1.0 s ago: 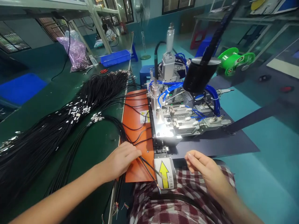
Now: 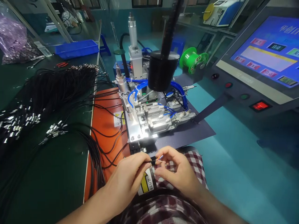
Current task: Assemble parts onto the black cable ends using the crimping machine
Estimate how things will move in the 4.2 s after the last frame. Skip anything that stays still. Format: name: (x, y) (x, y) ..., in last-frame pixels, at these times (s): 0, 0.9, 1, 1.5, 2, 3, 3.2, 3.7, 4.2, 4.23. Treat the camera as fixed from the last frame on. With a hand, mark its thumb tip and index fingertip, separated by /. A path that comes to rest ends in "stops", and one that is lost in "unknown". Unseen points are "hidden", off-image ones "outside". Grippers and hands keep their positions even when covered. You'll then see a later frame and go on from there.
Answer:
left hand: (149, 163)/(152, 168) (147, 160)/(149, 168) (147, 159)/(149, 168) (147, 159)/(150, 168) (147, 159)/(149, 167) (151, 157)/(149, 160) (149, 155)/(147, 162) (151, 156)/(148, 162) stops
right hand: (154, 169)/(156, 160) (155, 154)/(156, 159) (153, 155)/(154, 158) (157, 156)/(156, 157) (154, 157)/(154, 159) (150, 162)/(151, 167) (150, 162)/(150, 166) (152, 158)/(153, 162) (155, 164)/(153, 169) (155, 163)/(154, 168)

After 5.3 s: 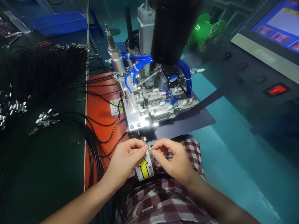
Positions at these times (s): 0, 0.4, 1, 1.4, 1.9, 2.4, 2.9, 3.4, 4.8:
black cable with stripped colored wires: (149, 147) (149, 148) (149, 147) (148, 147) (149, 147) (148, 147) (143, 141) stops
left hand: (150, 146)/(146, 151) (151, 146)/(146, 151) (149, 147)/(146, 153) (149, 146)/(146, 152) (149, 147)/(146, 151) (146, 150)/(146, 151) (138, 146)/(144, 142) stops
right hand: (154, 150)/(154, 153) (152, 148)/(154, 152) (153, 146)/(154, 150) (150, 149)/(150, 149) (149, 148)/(152, 152) (153, 144)/(156, 148) (148, 138)/(151, 143) (147, 136)/(149, 141) (148, 137)/(149, 140)

